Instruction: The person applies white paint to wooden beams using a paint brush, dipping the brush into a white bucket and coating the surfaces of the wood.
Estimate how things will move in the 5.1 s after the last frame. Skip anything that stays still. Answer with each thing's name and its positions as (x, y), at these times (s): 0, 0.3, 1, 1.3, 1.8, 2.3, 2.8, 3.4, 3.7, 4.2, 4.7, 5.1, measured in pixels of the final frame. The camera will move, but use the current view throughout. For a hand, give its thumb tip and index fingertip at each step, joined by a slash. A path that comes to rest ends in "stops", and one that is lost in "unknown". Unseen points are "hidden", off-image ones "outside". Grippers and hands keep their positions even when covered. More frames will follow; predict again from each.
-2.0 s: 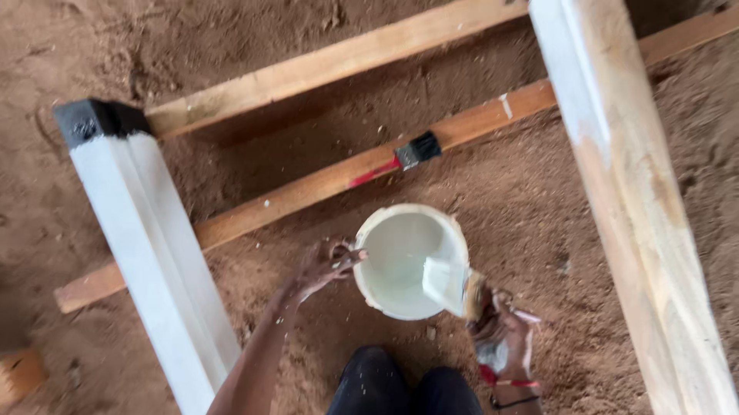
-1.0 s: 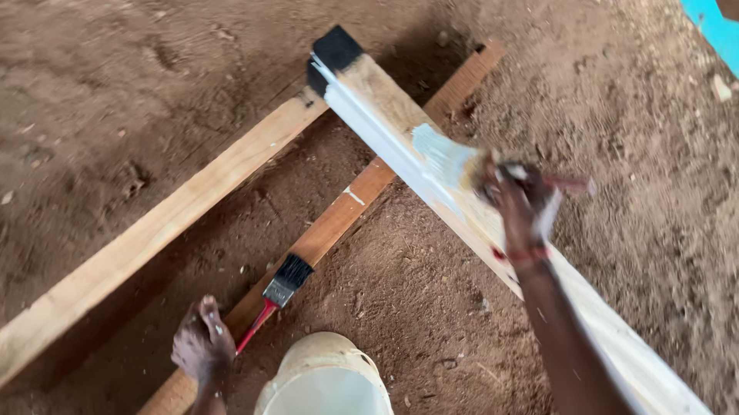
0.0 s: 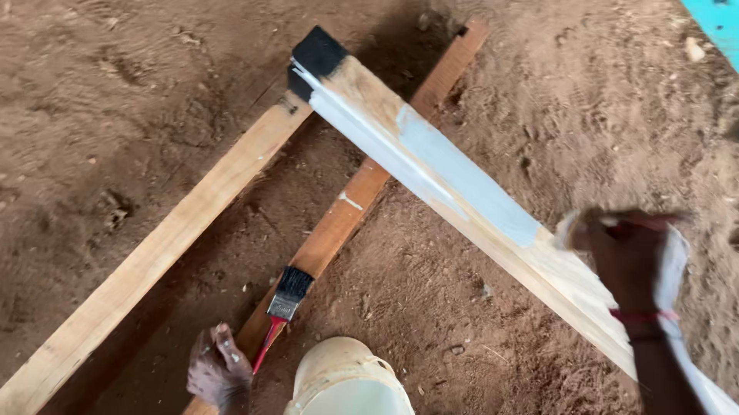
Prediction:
red-handled paintbrush with white-coated bristles: (600, 228) (446, 81) (473, 171) (465, 150) (421, 88) (417, 39) (360, 109) (374, 110) (359, 113) (349, 113) (339, 113) (351, 126)
left hand: (221, 323)/(224, 337) (218, 327)/(226, 342) (219, 330)/(222, 343) (221, 333)/(224, 344) (223, 338)/(226, 350) (227, 334)/(228, 343) (227, 335)/(230, 346) (230, 336)/(228, 343) (229, 337)/(229, 345) (228, 338)/(228, 346) (236, 339)/(236, 346) (243, 340)/(243, 345)
right hand: (549, 218)/(558, 217) (439, 87)/(458, 75) (466, 171)/(475, 172) (455, 152)/(463, 155) (419, 81)/(428, 73) (403, 52)/(417, 56) (352, 101)/(362, 99) (365, 97)/(375, 98) (355, 106)/(363, 105) (346, 109)/(353, 118) (353, 128)/(343, 122) (359, 150)/(362, 133)

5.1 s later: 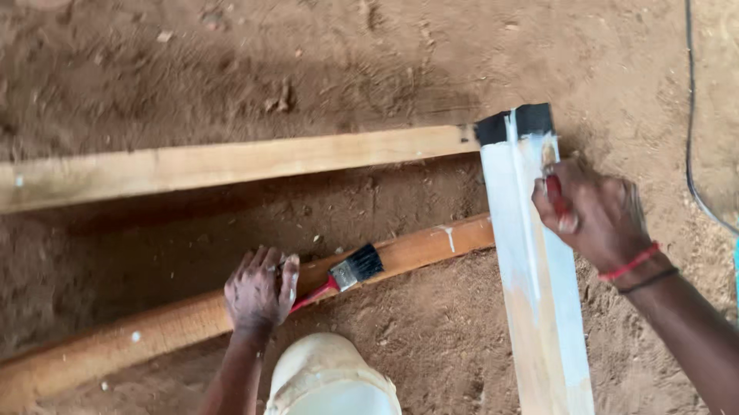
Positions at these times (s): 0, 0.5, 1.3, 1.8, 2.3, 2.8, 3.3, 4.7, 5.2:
red-handled paintbrush with white-coated bristles: (550, 171) (546, 170) (524, 181) (513, 170) (520, 168) (637, 161) (605, 206) (630, 182) (599, 143)
left hand: (290, 257)/(279, 261) (294, 258)/(284, 260) (295, 255)/(284, 258) (295, 254)/(285, 258) (296, 254)/(284, 255) (291, 251)/(277, 249) (286, 244)/(270, 247) (290, 245)/(275, 245) (292, 250)/(279, 256)
right hand: (537, 191)/(552, 182) (536, 182)/(539, 168) (507, 207)/(520, 205) (506, 187)/(508, 197) (514, 190)/(515, 195) (610, 161)/(603, 166) (603, 202)/(599, 207) (610, 187)/(607, 188) (590, 159)/(597, 153)

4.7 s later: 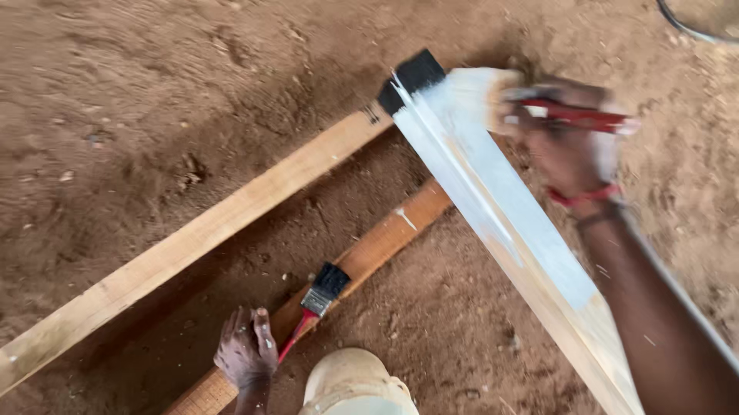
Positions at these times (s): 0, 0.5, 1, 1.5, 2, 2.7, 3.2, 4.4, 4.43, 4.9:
red-handled paintbrush with white-coated bristles: (525, 108) (480, 83) (454, 156) (416, 131) outside outside outside (648, 300) (661, 292) outside
left hand: (262, 311)/(254, 314) (264, 315)/(262, 322) (270, 312)/(267, 318) (260, 311)/(257, 316) outside outside outside outside outside outside
right hand: (508, 123)/(508, 124) (479, 104)/(486, 92) (449, 196)/(458, 183) (421, 163)/(430, 153) outside outside outside (651, 298)/(653, 307) (660, 293)/(661, 305) outside

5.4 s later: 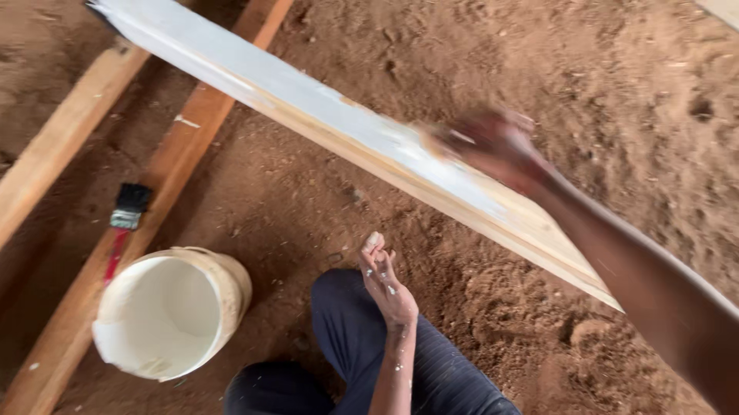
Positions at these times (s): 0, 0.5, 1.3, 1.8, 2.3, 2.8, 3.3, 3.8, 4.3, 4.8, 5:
red-handled paintbrush with white-coated bristles: (448, 141) (410, 113) (320, 61) (517, 182) outside (322, 83) (306, 109) (307, 102) (173, 32) (207, 41) outside
left hand: (378, 256)/(379, 237) (382, 253)/(378, 237) (393, 260)/(392, 240) (392, 260)/(394, 239) (315, 225)/(339, 205) (267, 183)/(285, 162) (287, 181)/(299, 172) (343, 175)/(347, 177) (284, 197)/(290, 186) (358, 171)/(376, 175) (338, 180)/(351, 178)
right hand: (446, 136)/(463, 148) (397, 101)/(414, 111) (311, 52)/(319, 47) (498, 179)/(494, 174) (129, 3)/outside (324, 106)/(335, 98) (312, 131)/(313, 119) (310, 112)/(312, 110) (197, 70)/(192, 46) (215, 55)/(227, 50) outside

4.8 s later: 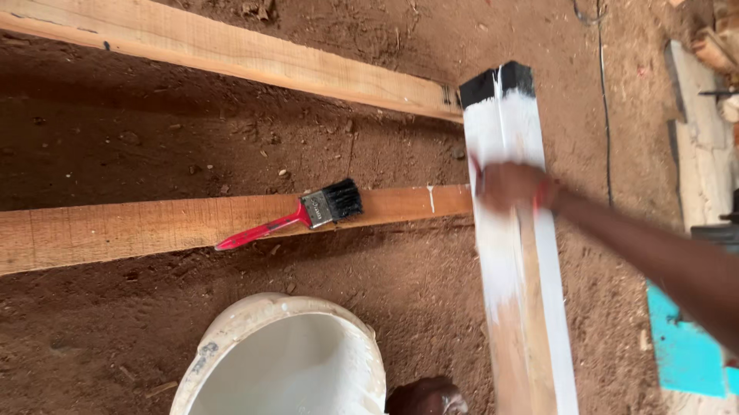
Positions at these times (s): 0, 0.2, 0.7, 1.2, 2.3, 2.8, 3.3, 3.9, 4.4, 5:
red-handled paintbrush with white-coated bristles: (487, 182) (522, 88) (521, 146) (534, 161) (557, 319) (539, 275) (539, 269) (620, 219) (533, 253) (505, 338)
left hand: (463, 403)/(456, 408) (470, 414)/(460, 407) (459, 407)/(456, 398) (464, 407)/(461, 397) (479, 410)/(471, 389) (472, 413)/(462, 391) (475, 407)/(465, 380) outside/(468, 391) (471, 414)/(464, 390) outside/(468, 395)
right hand: (477, 192)/(486, 203) (514, 91)/(522, 116) (509, 148)/(524, 152) (522, 143)/(547, 162) (547, 324)/(559, 315) (530, 294)/(531, 258) (539, 281)/(529, 255) (617, 213)/(620, 210) (515, 254)/(532, 259) (506, 345)/(502, 356)

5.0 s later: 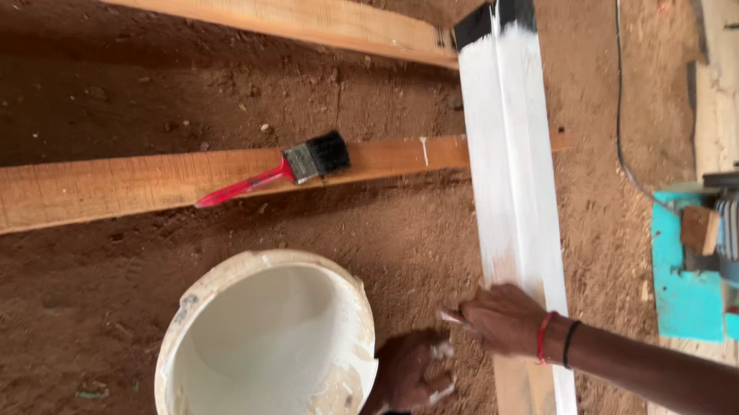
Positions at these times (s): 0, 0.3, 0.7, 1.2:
red-handled paintbrush with white-coated bristles: (487, 302) (466, 104) (489, 291) (478, 169)
left hand: (452, 378)/(447, 357) (455, 395)/(449, 373) (451, 410)/(450, 381) outside/(451, 387)
right hand: (488, 309)/(484, 318) (451, 110)/(463, 110) (480, 301)/(473, 301) (469, 182)/(471, 177)

